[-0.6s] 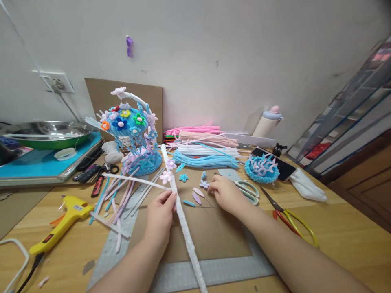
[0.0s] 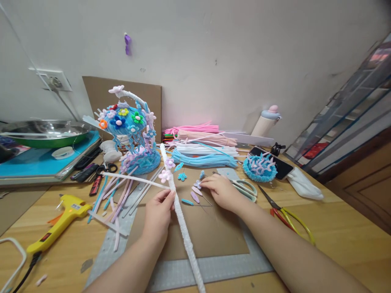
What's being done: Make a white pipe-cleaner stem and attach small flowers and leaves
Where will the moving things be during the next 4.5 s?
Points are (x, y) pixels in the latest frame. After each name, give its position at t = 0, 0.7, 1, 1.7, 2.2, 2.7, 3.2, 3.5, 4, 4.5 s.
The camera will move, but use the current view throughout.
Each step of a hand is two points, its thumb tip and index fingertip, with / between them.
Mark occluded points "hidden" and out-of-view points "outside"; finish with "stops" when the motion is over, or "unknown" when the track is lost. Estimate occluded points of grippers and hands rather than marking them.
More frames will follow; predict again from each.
small lavender flower: (198, 184) (198, 184) (202, 186) (209, 188) stops
small pale blue flower: (202, 174) (202, 174) (202, 174) (202, 174) (202, 174) (202, 174) (202, 174) (202, 174) (208, 172) (214, 170)
right hand: (211, 187)/(199, 188) (209, 187)/(202, 182) (209, 188)/(201, 186) (212, 192)/(208, 185) (204, 192)/(195, 190) (210, 195)/(204, 198) (219, 180)/(208, 180) (216, 175)/(213, 174) (206, 176)/(205, 178) (216, 169)/(214, 164)

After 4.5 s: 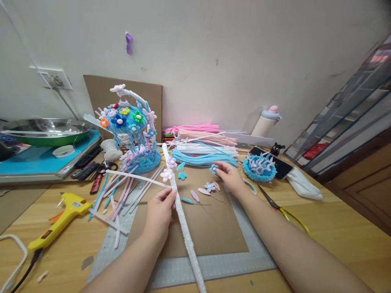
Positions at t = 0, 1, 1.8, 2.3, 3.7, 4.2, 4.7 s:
small pale blue flower: (214, 169) (212, 183) hidden hidden (205, 174) stops
small turquoise flower: (182, 176) (182, 176) (182, 176) (188, 175) (185, 185) stops
lilac pipe-cleaner leaf: (195, 196) (195, 196) (195, 196) (195, 196) (195, 196) (193, 191) (191, 186)
right hand: (216, 169)/(214, 164) (216, 184)/(217, 183) (185, 170)/(182, 167) (195, 168)/(193, 172) (202, 180)/(201, 181) (191, 189)/(192, 191) (190, 187)/(193, 185)

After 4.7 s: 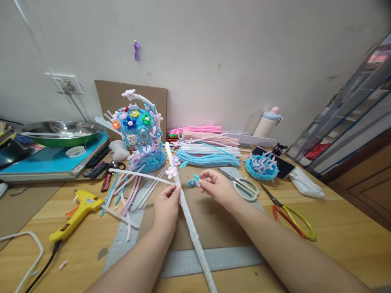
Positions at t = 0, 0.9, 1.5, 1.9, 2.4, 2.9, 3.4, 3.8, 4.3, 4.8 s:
right hand: (197, 183)/(199, 182) (214, 173)/(214, 178) (229, 160)/(231, 174) (229, 160)/(229, 172) (228, 161)/(228, 173) (227, 161)/(228, 173) (225, 162)/(226, 174) (220, 171)/(220, 170) (221, 196)/(222, 196) (223, 181)/(223, 182)

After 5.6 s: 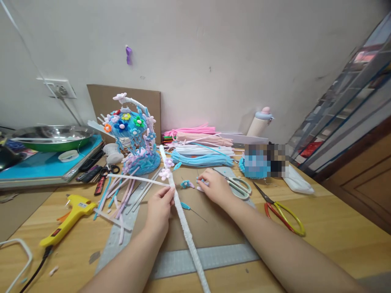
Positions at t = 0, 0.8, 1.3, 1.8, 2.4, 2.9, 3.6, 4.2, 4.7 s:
lilac pipe-cleaner leaf: (192, 186) (192, 186) (192, 186) (192, 186) (192, 186) (192, 186) (190, 186) (227, 154) (205, 169)
peach-pink pipe-cleaner leaf: hidden (211, 172) (210, 172) (208, 163) (179, 186) (205, 158) (204, 167) (204, 174) (204, 174)
left hand: (177, 188)/(177, 188) (178, 188)/(178, 189) (178, 188)/(178, 189) (178, 188)/(178, 189) (184, 194)/(187, 193) (178, 189)/(177, 191) stops
right hand: (200, 180)/(200, 181) (215, 173)/(219, 179) (213, 180)/(215, 181) (214, 173)/(214, 175) (187, 196)/(186, 200) (214, 171)/(211, 169) (189, 184)/(193, 188) (227, 158)/(225, 162) (206, 169)/(209, 173)

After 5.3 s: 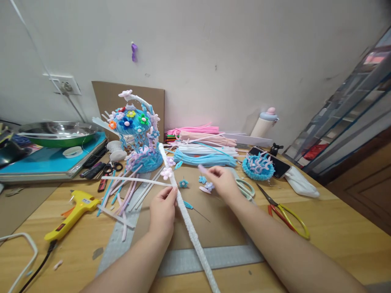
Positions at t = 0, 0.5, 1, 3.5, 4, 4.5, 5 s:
white pipe-cleaner stem with flowers: (185, 212) (186, 212) (191, 213) (181, 215) (184, 213) (185, 206) (174, 204)
lilac pipe-cleaner leaf: (202, 169) (191, 177) (180, 184) hidden hidden hidden hidden
left hand: (180, 187)/(180, 190) (181, 188)/(182, 190) (188, 191)/(189, 194) unknown
right hand: (206, 170)/(208, 176) (194, 181)/(195, 185) (186, 189)/(187, 191) (175, 219)/(157, 215) (208, 186)/(202, 185) (203, 175)/(202, 176) (205, 176)/(203, 176)

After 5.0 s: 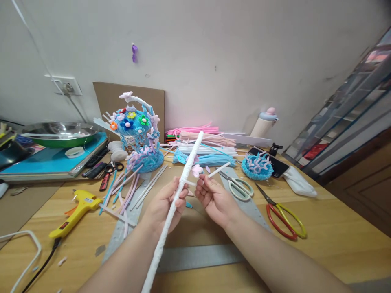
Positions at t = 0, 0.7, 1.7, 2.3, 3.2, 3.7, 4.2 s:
white pipe-cleaner stem with flowers: (174, 203) (201, 208) (187, 205) (195, 207) (200, 204) (202, 199) (202, 199)
left hand: (181, 180)/(185, 182) (208, 199)/(213, 194) (187, 177)/(187, 156) (222, 198)/(222, 166) (187, 184)/(189, 175) (188, 191)/(193, 195) (190, 197)/(196, 200)
right hand: (204, 176)/(202, 177) (184, 186)/(179, 187) (187, 175)/(191, 169) (197, 184)/(195, 183) (193, 185)/(190, 191) (200, 193)/(197, 193) (196, 193)/(195, 192)

